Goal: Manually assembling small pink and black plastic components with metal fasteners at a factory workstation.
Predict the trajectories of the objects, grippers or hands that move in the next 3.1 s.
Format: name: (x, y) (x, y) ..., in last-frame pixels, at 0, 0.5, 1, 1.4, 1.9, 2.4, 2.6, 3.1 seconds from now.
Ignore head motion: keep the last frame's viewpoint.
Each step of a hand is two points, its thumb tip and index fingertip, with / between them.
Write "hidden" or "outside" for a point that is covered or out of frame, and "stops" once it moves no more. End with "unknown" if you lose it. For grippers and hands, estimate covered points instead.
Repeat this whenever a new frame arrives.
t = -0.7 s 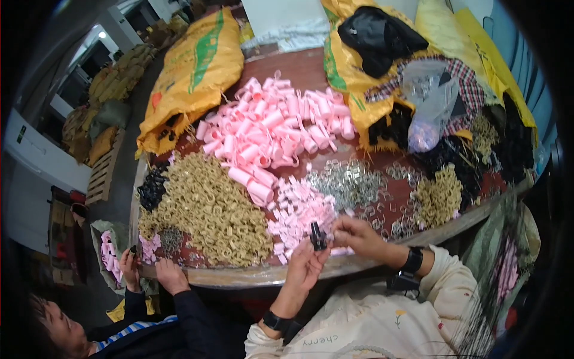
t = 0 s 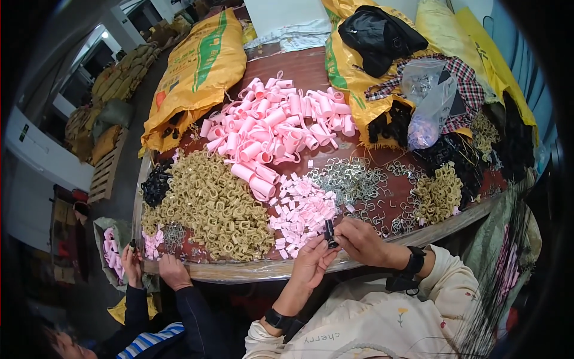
black plastic component: (330, 233) (333, 237) (297, 240) (262, 234) (291, 225) (320, 224) (319, 224) (285, 224)
small tan plastic clip: hidden hidden hidden hidden (300, 224) (321, 236) (323, 234) hidden
left hand: (323, 243)/(329, 235) (327, 245)/(333, 240) (292, 249)/(298, 244) (259, 242)/(262, 237) (289, 235)/(291, 228) (317, 237)/(323, 229) (316, 238)/(322, 229) (287, 227)/(281, 222)
right hand: (339, 236)/(341, 235) (343, 245)/(345, 243) (327, 247)/(327, 241) (278, 232)/(275, 227) (306, 224)/(306, 222) (326, 234)/(327, 233) (324, 233)/(326, 231) (328, 224)/(328, 219)

